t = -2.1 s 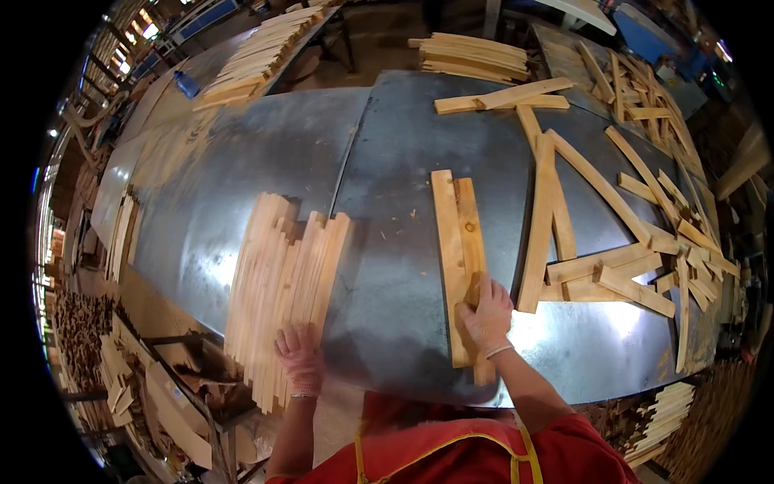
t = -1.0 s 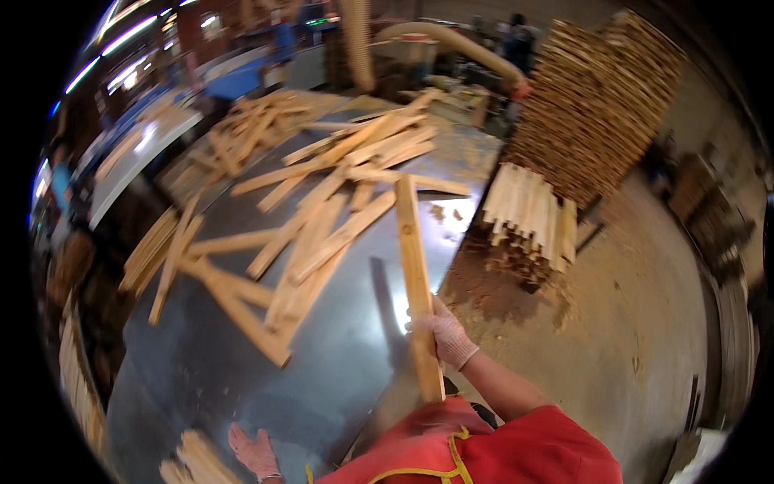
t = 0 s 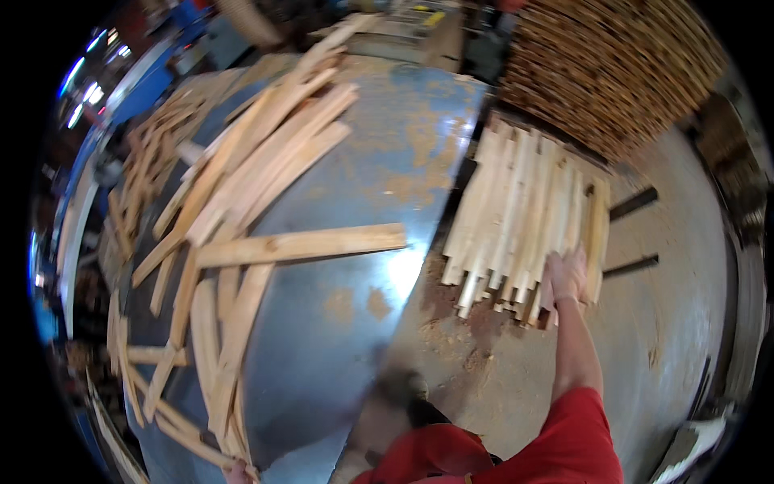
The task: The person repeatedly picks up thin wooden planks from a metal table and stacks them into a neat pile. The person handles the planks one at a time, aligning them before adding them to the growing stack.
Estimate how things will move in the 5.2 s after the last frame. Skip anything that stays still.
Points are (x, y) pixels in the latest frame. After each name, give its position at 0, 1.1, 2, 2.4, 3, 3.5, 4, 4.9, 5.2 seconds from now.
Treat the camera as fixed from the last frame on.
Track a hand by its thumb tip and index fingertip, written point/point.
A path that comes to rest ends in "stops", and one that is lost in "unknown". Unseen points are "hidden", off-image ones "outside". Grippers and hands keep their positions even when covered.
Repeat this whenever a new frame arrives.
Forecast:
thin wooden plank: (191, 443) (156, 421) (193, 471) outside outside outside hidden hidden hidden
thin wooden plank: (171, 413) (171, 413) (182, 446) outside outside hidden hidden hidden hidden
thin wooden plank: (155, 356) (155, 356) (155, 356) (155, 356) (155, 356) (155, 356) (155, 356) (178, 417) (219, 466)
thin wooden plank: (120, 358) (120, 358) (120, 358) (120, 358) (120, 358) (120, 358) (120, 358) (129, 395) (173, 435)
thin wooden plank: hidden (201, 458) (201, 458) (201, 458) (201, 458) outside (111, 384) (168, 443) outside
thin wooden plank: hidden hidden (169, 374) (178, 416) outside outside stops
thin wooden plank: hidden hidden hidden hidden (164, 425) (179, 454) (150, 359) (176, 403) (170, 446)
thin wooden plank: hidden hidden hidden hidden hidden (162, 361) (190, 373) (194, 387) (173, 424)
left hand: (237, 460)/(235, 455) outside (213, 474)/(216, 465) outside outside outside/(230, 483) (133, 399)/(124, 386) (189, 445)/(175, 436) outside
right hand: (555, 251)/(581, 243) (266, 455)/(253, 438) (168, 383)/(150, 362) (201, 434)/(192, 415) outside (202, 426)/(200, 411) (184, 344)/(176, 323) (214, 424)/(222, 402) (215, 462)/(220, 453)

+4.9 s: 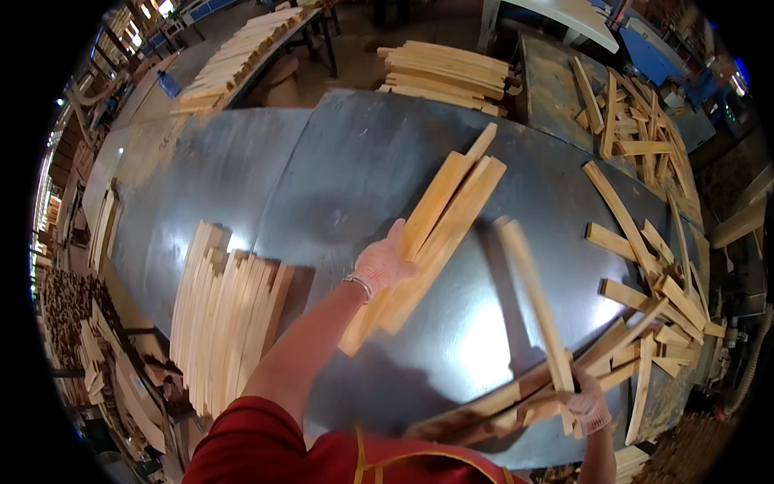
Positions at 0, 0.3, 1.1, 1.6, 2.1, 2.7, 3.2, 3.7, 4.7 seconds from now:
thin wooden plank: (445, 242) (399, 324) (389, 350) (356, 317) (213, 331) (205, 341) stops
thin wooden plank: (446, 128) (446, 128) (446, 128) (446, 128) (446, 128) (307, 331) (286, 381) hidden hidden
thin wooden plank: (472, 157) (445, 265) (445, 265) (445, 262) (373, 292) (316, 335) (301, 380) stops
thin wooden plank: (409, 240) (337, 334) (262, 351) (257, 356) hidden hidden hidden hidden hidden
thin wooden plank: (535, 309) (483, 317) (275, 354) (265, 366) hidden hidden hidden hidden hidden
thin wooden plank: (545, 321) (508, 307) (288, 349) (279, 374) (279, 374) hidden hidden hidden hidden
thin wooden plank: hidden hidden hidden hidden hidden (502, 353) (457, 325) (403, 372) (401, 388)
thin wooden plank: hidden hidden hidden hidden hidden (532, 242) (498, 197) (446, 349) (421, 402)
left hand: (408, 267)/(393, 220) (349, 355)/(335, 317) (290, 378)/(265, 350) (345, 395)/(334, 363) (218, 365)/(199, 344) (328, 379)/(302, 345) (385, 405)/(374, 373) (382, 423)/(387, 393) (377, 436)/(380, 414)
right hand: (553, 395)/(553, 375) (477, 384)/(473, 371) (351, 391)/(368, 356) (434, 291)/(452, 265) (355, 317)/(384, 285) (324, 421)/(330, 394) (503, 249)/(526, 228) (422, 423)/(432, 388) (414, 416)/(431, 388)

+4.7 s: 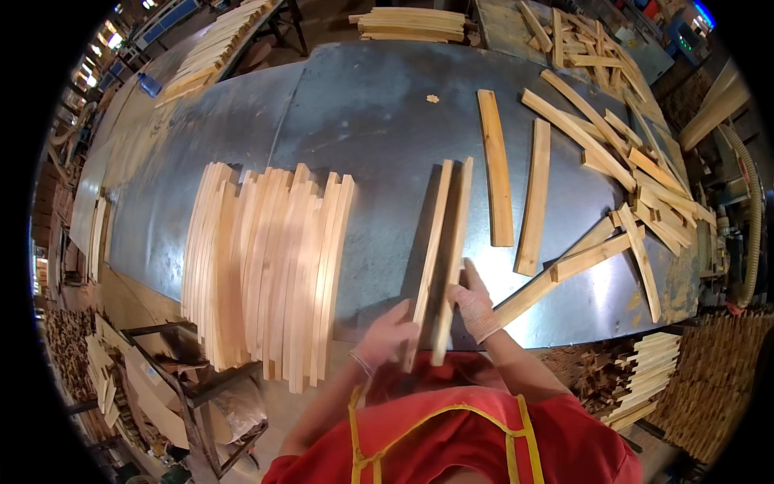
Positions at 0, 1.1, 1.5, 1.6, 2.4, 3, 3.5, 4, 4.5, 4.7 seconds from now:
thin wooden plank: (429, 260) (344, 267) (343, 268) hidden hidden hidden hidden hidden hidden hidden
thin wooden plank: (453, 257) (354, 269) (357, 264) (357, 264) (357, 264) hidden hidden hidden hidden hidden
thin wooden plank: (496, 167) (496, 167) (412, 236) (402, 240) (399, 265) (399, 265) hidden hidden hidden hidden
thin wooden plank: (533, 196) (533, 196) (533, 196) (500, 106) (411, 267) (411, 267) hidden hidden hidden hidden
thin wooden plank: hidden (554, 161) (554, 161) (554, 161) (552, 154) (500, 240) (469, 222) (258, 258) hidden hidden
thin wooden plank: (547, 278) (547, 278) (547, 278) (547, 278) (547, 278) (547, 278) (547, 278) (547, 278) (559, 273) (519, 292)
thin wooden plank: (599, 254) (599, 254) (599, 254) (599, 254) (599, 254) (599, 254) (544, 226) (380, 267) (372, 269) (372, 269)
left hand: (416, 324)/(413, 304) (366, 345)/(341, 314) (425, 328)/(398, 290) (427, 322)/(406, 284) (372, 338)/(351, 312) (461, 307)/(457, 288) (454, 310)/(450, 288) (257, 325)/(250, 314) (256, 318)/(234, 295) (419, 340)/(417, 303)
right hand: (448, 287)/(457, 261) (426, 256)/(432, 243) (446, 248)/(459, 221) (454, 186)/(470, 165) (507, 205)/(526, 199) (478, 321)/(477, 296) (569, 259)/(568, 237) (378, 289)/(383, 277) (521, 302)/(515, 285) (540, 249)/(538, 237)

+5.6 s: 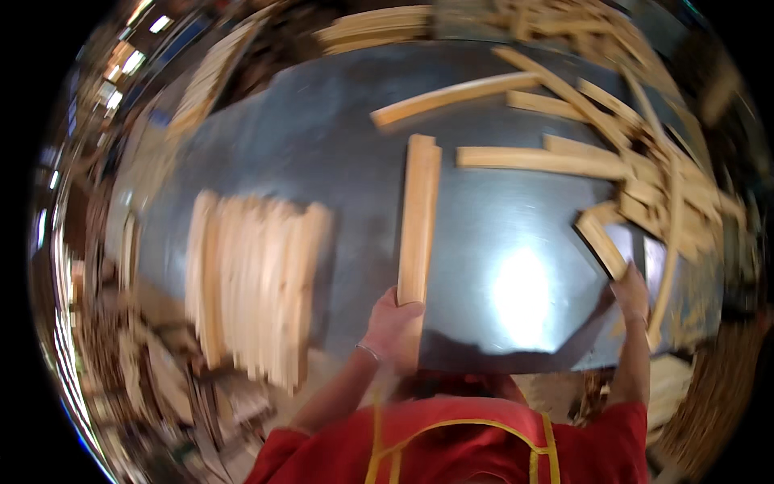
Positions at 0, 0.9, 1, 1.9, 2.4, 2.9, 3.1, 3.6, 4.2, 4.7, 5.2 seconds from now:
thin wooden plank: (538, 160) (538, 160) (538, 160) (433, 257) (397, 261) hidden hidden hidden hidden hidden hidden
bundle of wooden planks: (281, 288) (284, 309) (301, 303) (310, 289) (316, 285) (243, 256) (189, 209) (314, 290) (280, 279) (250, 275) (250, 275)
thin wooden plank: hidden hidden hidden hidden hidden hidden hidden (468, 193) (468, 193) (326, 158) (335, 170)
thin wooden plank: hidden hidden hidden hidden hidden hidden hidden (460, 151) (460, 151) (331, 118) (322, 116)
left hand: (416, 305)/(412, 292) (278, 368)/(287, 366) (301, 376)/(304, 373) (290, 286)/(275, 289) (295, 285)/(284, 279) (234, 270)/(219, 241) (198, 262)/(185, 229) (273, 310)/(276, 295) (213, 305)/(208, 309) (297, 312)/(268, 287) (277, 338)/(265, 320)
right hand: (612, 286)/(625, 261) (359, 241)/(378, 221) (376, 221)/(390, 192) (394, 244)/(384, 242) (346, 264)/(376, 258) (288, 254)/(314, 210) (282, 222)/(307, 161) (397, 320)/(397, 296) (300, 309)/(341, 280) (406, 167)/(405, 127) (417, 141)/(407, 99)

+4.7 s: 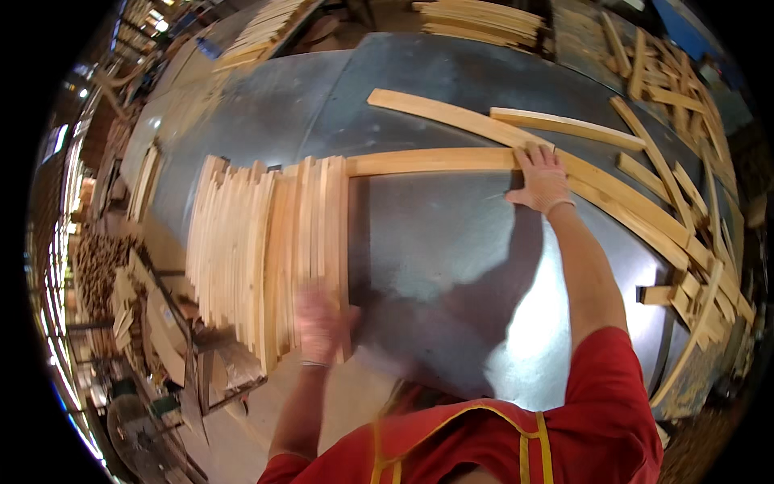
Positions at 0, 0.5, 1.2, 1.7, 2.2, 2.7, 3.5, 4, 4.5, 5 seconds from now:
thin wooden plank: (435, 160) (433, 171) (404, 255) (345, 281) hidden hidden hidden hidden hidden hidden
thin wooden plank: (460, 117) (436, 105) (412, 267) (360, 290) hidden hidden hidden hidden hidden hidden
thin wooden plank: hidden hidden (602, 218) (602, 218) (606, 239) (521, 298) hidden hidden hidden hidden
thin wooden plank: hidden hidden (616, 255) (616, 255) (619, 266) (523, 301) hidden hidden hidden hidden
thin wooden plank: hidden hidden (688, 333) (688, 333) (672, 330) (534, 309) hidden hidden hidden hidden
thin wooden plank: hidden hidden hidden hidden hidden hidden (684, 270) (676, 276) (606, 321) (509, 261)
thin wooden plank: hidden hidden hidden hidden hidden hidden (680, 314) (665, 303) (621, 306) (559, 243)
knotty wooden plank: hidden hidden hidden hidden hidden hidden hidden hidden (597, 299) (491, 302)
left hand: (344, 314)/(317, 281) (311, 335)/(304, 315) (391, 308)/(371, 269) (358, 283)/(341, 250) (539, 297)/(551, 253) (471, 362)/(464, 324) (518, 281)/(527, 241) (694, 255)/(690, 222) (562, 340)/(555, 293) (479, 338)/(478, 313)
right hand: (508, 193)/(518, 149) (522, 166)/(522, 116) (384, 360)/(407, 334) (650, 330)/(661, 327) (660, 337)/(662, 330) (487, 348)/(495, 331) (684, 352)/(678, 350) (693, 312)/(686, 308) (614, 332)/(625, 321) (534, 319)/(538, 293)

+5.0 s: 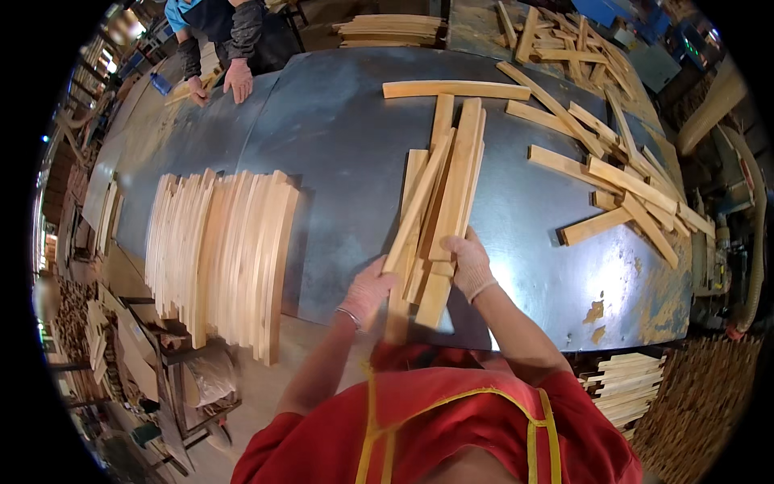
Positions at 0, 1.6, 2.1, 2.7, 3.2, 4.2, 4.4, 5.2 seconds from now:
thin wooden plank: (417, 203) (300, 297) hidden hidden hidden hidden hidden hidden
thin wooden plank: (460, 181) (487, 195) (321, 265) (309, 284) (309, 284) hidden hidden hidden
knotty wooden plank: (408, 242) (412, 240) (413, 245) (356, 232) (333, 266) (309, 266) (309, 266) hidden
thin wooden plank: (450, 248) (450, 219) (453, 219) (416, 132) (351, 258) (325, 269) (325, 269) hidden
thin wooden plank: (439, 139) (439, 139) (439, 139) (439, 139) (439, 139) (443, 188) (435, 193) (314, 264)
thin wooden plank: hidden hidden (465, 200) (465, 200) (465, 200) (444, 208) (440, 209) (325, 261)
thin wooden plank: hidden hidden hidden hidden hidden (504, 120) (505, 129) (348, 254)
left hand: (401, 274)/(400, 256) (402, 289)/(375, 264) (318, 296)/(301, 270) (370, 304)/(349, 276) (341, 322)/(330, 302) (439, 309)/(419, 271) (455, 301)/(440, 261) (349, 323)/(333, 296)
right hand: (444, 242)/(449, 226) (468, 243)/(463, 243) (435, 264)/(460, 229) (400, 173)/(414, 147) (362, 321)/(363, 298) (547, 172)/(552, 144) (558, 201)/(558, 170) (359, 257)/(369, 250)

